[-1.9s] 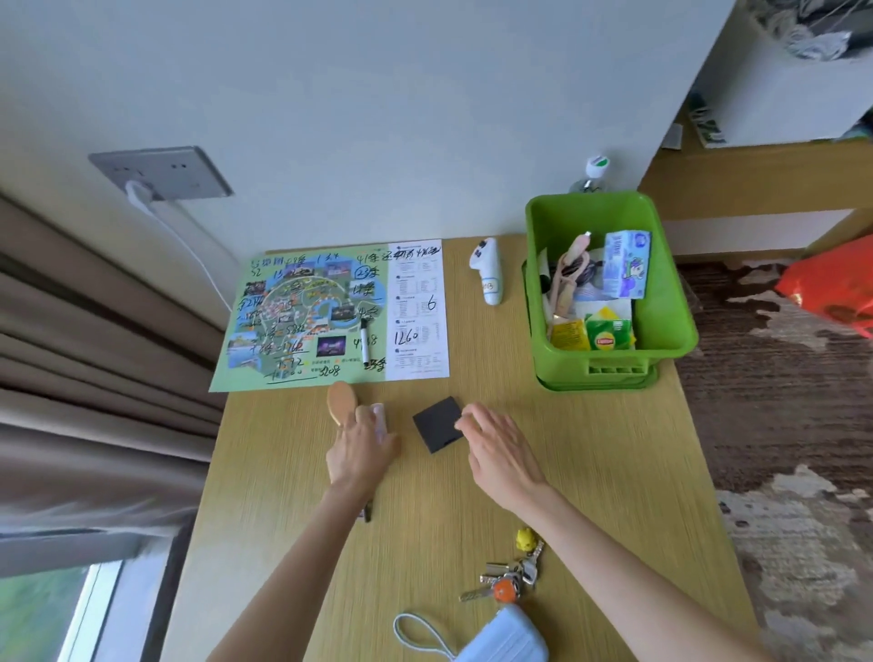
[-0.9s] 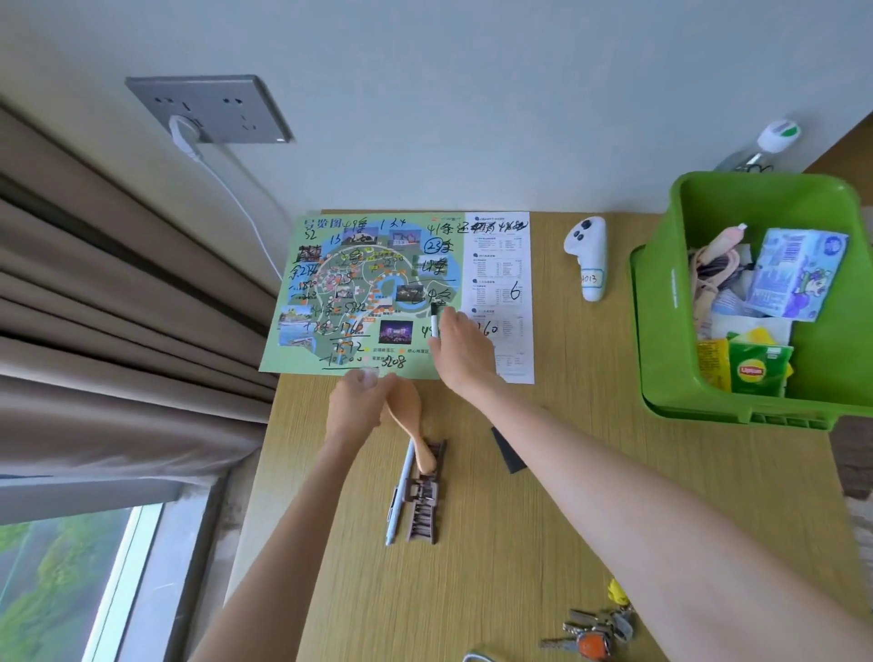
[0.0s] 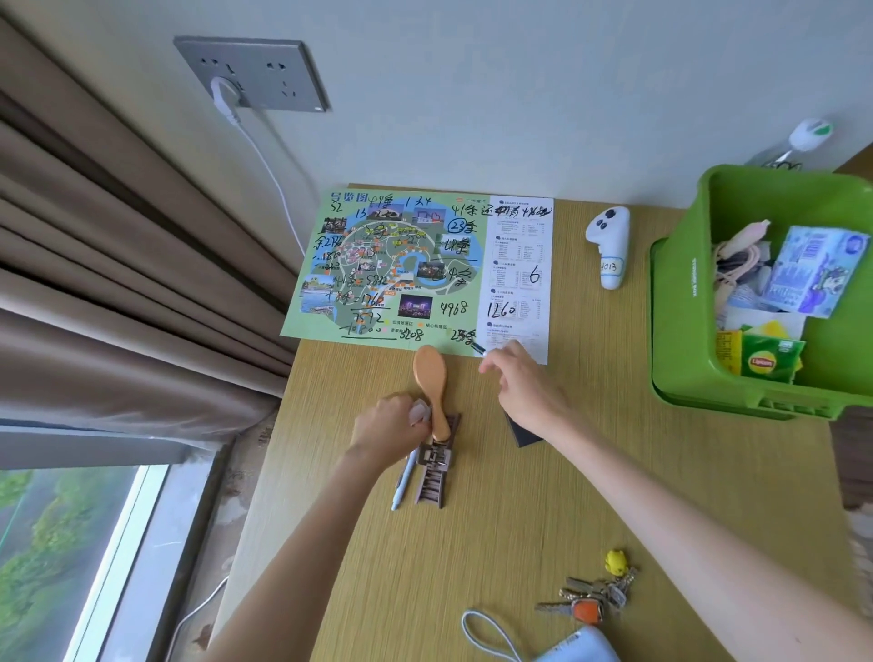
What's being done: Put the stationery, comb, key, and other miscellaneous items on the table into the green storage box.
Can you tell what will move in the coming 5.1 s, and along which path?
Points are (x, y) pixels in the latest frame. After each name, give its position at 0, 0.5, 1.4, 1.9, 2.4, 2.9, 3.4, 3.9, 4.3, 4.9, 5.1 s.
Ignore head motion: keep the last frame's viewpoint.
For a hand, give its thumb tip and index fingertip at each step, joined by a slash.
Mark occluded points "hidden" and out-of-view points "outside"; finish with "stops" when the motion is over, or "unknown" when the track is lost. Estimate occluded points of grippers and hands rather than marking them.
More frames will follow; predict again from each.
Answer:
wooden hairbrush: (434, 386) (434, 386) (453, 376) (597, 270) (765, 244) (839, 234) (859, 321) (834, 368) (809, 372) stops
black square case: (524, 430) (528, 426) (552, 384) (786, 282) (766, 360) (753, 367) stops
white marker with black cap: (480, 351) (527, 382) (583, 349) (872, 254) (800, 342) (787, 378) hidden hidden hidden hidden hidden
white pen: (406, 474) (395, 452) (421, 411) (499, 345) (585, 330) (639, 321) (676, 311) (711, 301) (737, 293) (758, 320) (758, 320)
small translucent case: (419, 411) (385, 402) (430, 377) (541, 283) (685, 259) (751, 252) (788, 317) (796, 333) (774, 291) (753, 315) (753, 315)
left hand: (421, 419)/(411, 422) (400, 410)/(393, 417) (446, 395)/(433, 401) (577, 299)/(560, 312) (719, 275)/(678, 291) (776, 263)/(743, 288) (796, 333)/(773, 322) (795, 339)/(774, 332) (795, 314)/(752, 293) (750, 384)/(760, 380) (668, 494)/(668, 487)
right hand: (506, 381)/(482, 370) (524, 450)/(524, 396) (546, 384)/(552, 360) (783, 276)/(805, 266) (770, 358)/(746, 343) (830, 355)/(801, 318) outside outside outside outside (819, 532)/(850, 488)

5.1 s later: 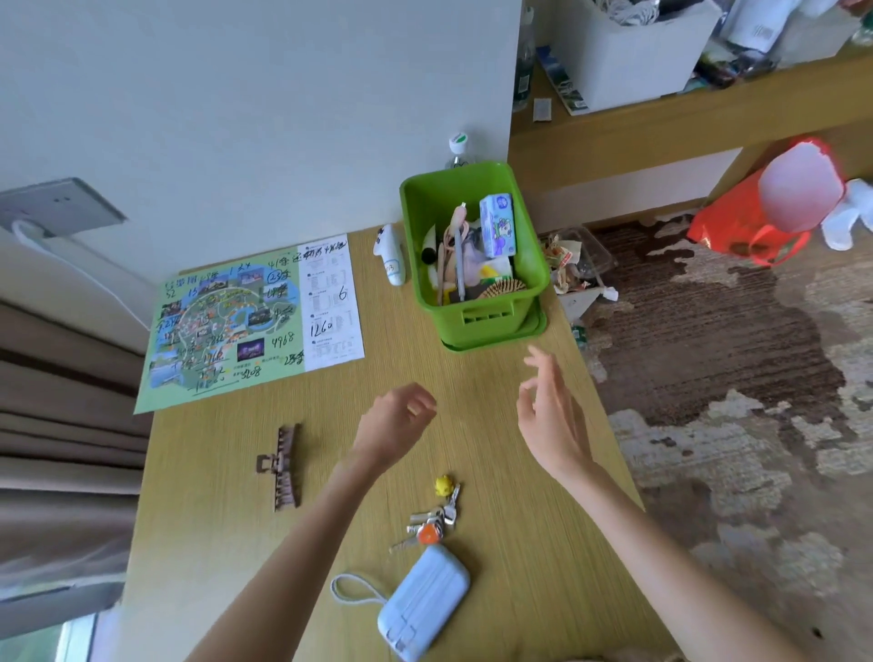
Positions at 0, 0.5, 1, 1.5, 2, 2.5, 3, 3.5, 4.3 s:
bunch of keys with yellow and orange fobs: (435, 516) (438, 504) (392, 504) (373, 502) (372, 403) (381, 246) (416, 216) (464, 228) (456, 225)
light blue power bank with strap: (424, 601) (424, 601) (418, 610) (433, 564) (467, 410) (478, 238) (467, 271) (482, 265) (482, 265)
left hand: (431, 408)/(435, 404) (435, 523)/(443, 487) (395, 542)/(394, 492) (355, 523)/(360, 504) (364, 398)/(363, 389) (383, 238)/(379, 226) (420, 200)/(418, 187) (460, 231)/(463, 213) (303, 447)/(270, 439)
right hand: (526, 392)/(528, 354) (489, 542)/(475, 538) (453, 605)/(404, 563) (464, 569)/(430, 530) (467, 448)/(470, 395) (488, 269)/(493, 216) (476, 284)/(474, 240) (522, 262)/(520, 224) (428, 321)/(412, 303)

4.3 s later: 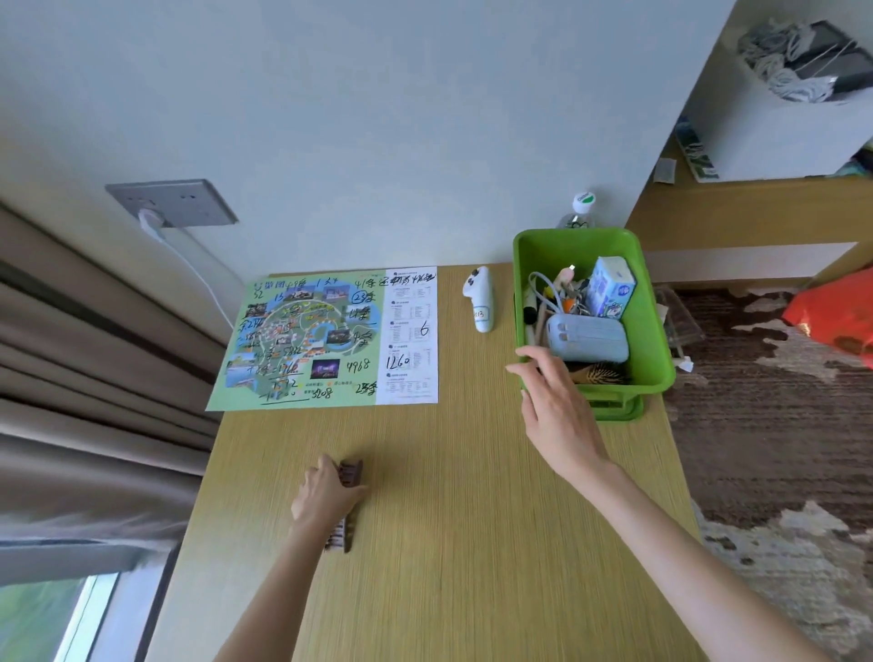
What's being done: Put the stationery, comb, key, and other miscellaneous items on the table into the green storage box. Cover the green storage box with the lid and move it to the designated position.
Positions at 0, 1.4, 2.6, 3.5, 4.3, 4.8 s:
green storage box: (591, 321) (591, 321) (414, 428) (417, 445) stops
green box lid: (614, 414) (614, 414) (614, 414) (576, 362) (525, 347) (438, 388)
brown hair claw clip: (342, 506) (545, 296) (383, 435) stops
left hand: (364, 489)/(332, 471) (576, 300)/(531, 294) (350, 418)/(336, 405) (343, 413)/(337, 403) (342, 413)/(334, 407) (309, 397)/(345, 408)
right hand: (528, 396)/(515, 373) (647, 334)/(654, 327) (480, 438)/(485, 421) (573, 437)/(556, 414) (590, 380)/(600, 387) (537, 430)/(564, 448)

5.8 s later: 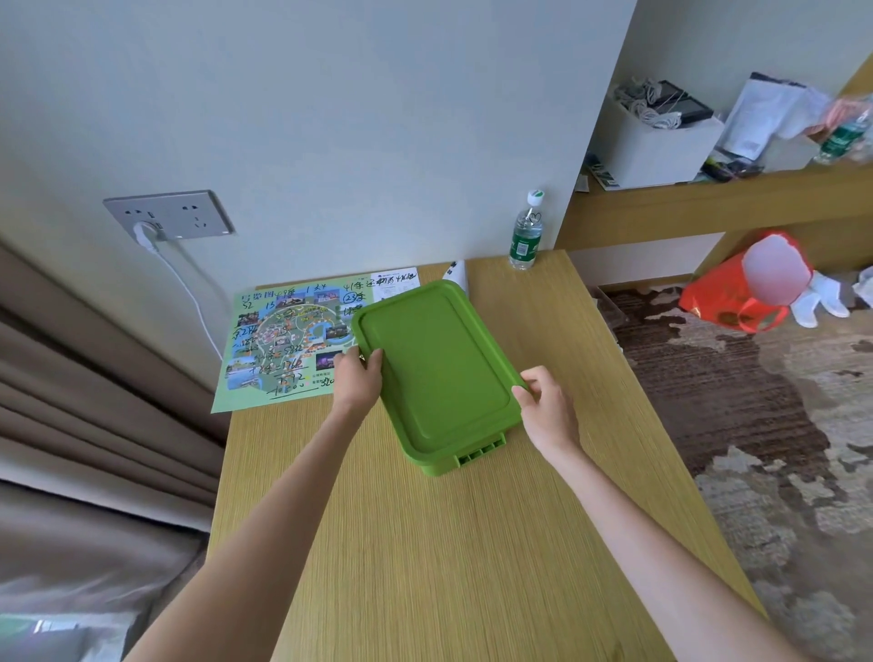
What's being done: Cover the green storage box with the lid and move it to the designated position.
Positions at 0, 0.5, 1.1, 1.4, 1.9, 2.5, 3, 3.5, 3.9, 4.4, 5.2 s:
green storage box: (441, 396) (441, 396) (441, 396) (441, 396) (441, 394) (443, 395) (433, 423) (430, 464) (429, 465) (426, 460) (295, 309)
green box lid: (439, 369) (438, 369) (443, 375) (445, 376) (443, 377) (443, 378) (434, 404) (429, 438) (427, 441) (423, 437) (287, 282)
left hand: (377, 349)/(371, 359) (381, 353)/(351, 333) (394, 329)/(378, 299) (396, 328)/(379, 299) (396, 298)/(387, 303) (400, 292)/(392, 312) (365, 337)/(349, 373) (328, 409)/(324, 445) (327, 408)/(328, 425) (323, 401)/(317, 438) (198, 273)/(200, 312)
right hand: (521, 386)/(522, 380) (520, 388)/(519, 371) (441, 324)/(452, 290) (437, 321)/(449, 292) (484, 346)/(492, 330) (517, 383)/(527, 403) (519, 368)/(539, 380) (511, 380)/(518, 375) (517, 398)/(524, 425) (510, 396)/(533, 436) (361, 246)/(386, 275)

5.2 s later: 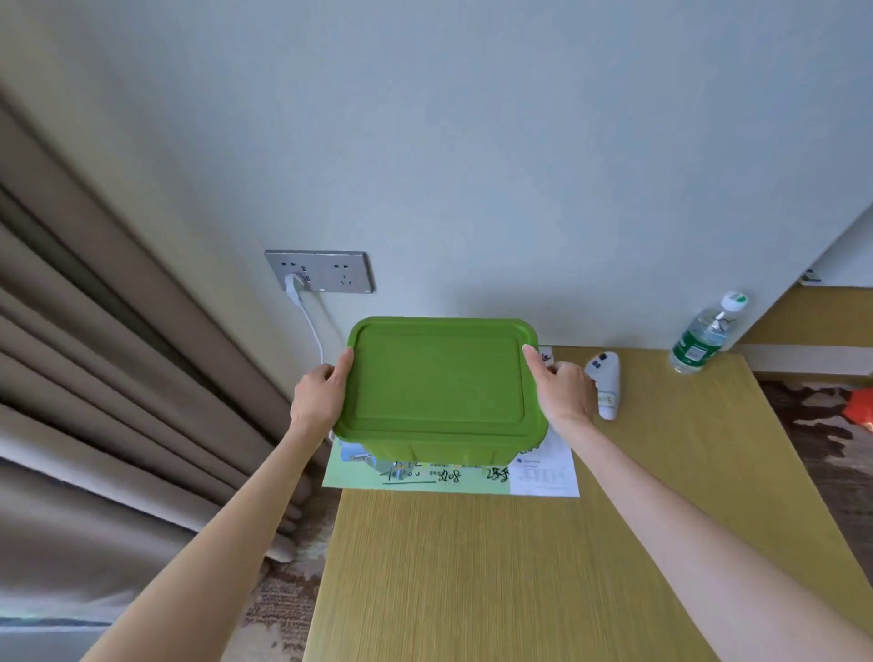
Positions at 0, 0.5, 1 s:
green storage box: (441, 407) (409, 376) (417, 362)
green box lid: (441, 379) (408, 353) (416, 340)
left hand: (347, 349)/(340, 391) (330, 329)/(321, 365) (343, 315)/(329, 346)
right hand: (526, 346)/(554, 389) (478, 324)/(500, 355) (486, 314)/(507, 344)

